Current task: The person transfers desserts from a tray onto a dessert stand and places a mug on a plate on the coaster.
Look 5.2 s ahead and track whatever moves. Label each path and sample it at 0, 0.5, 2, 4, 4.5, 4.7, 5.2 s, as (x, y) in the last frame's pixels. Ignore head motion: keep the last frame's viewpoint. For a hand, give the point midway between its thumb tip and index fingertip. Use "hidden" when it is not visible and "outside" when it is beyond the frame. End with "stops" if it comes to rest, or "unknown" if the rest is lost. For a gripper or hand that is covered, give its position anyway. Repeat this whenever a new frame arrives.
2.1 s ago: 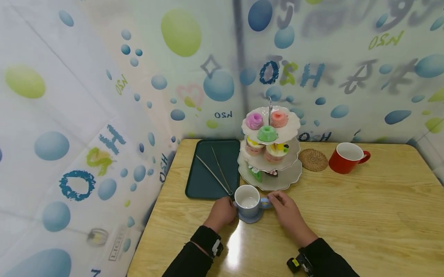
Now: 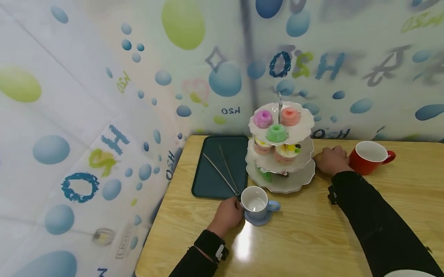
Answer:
round woven coaster: (323, 163) (333, 192) (296, 214) stops
red mug with white inside: (368, 158) (368, 158) (368, 158) hidden (359, 156) (347, 167) (316, 195)
left hand: (244, 208) (253, 232) (297, 217) (294, 219) stops
right hand: (325, 158) (343, 176) (305, 206) unknown

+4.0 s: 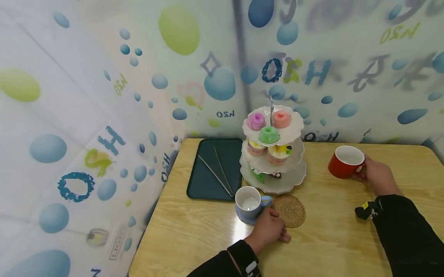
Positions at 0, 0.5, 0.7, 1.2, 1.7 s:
red mug with white inside: hidden (346, 157) (335, 167) (307, 194) hidden

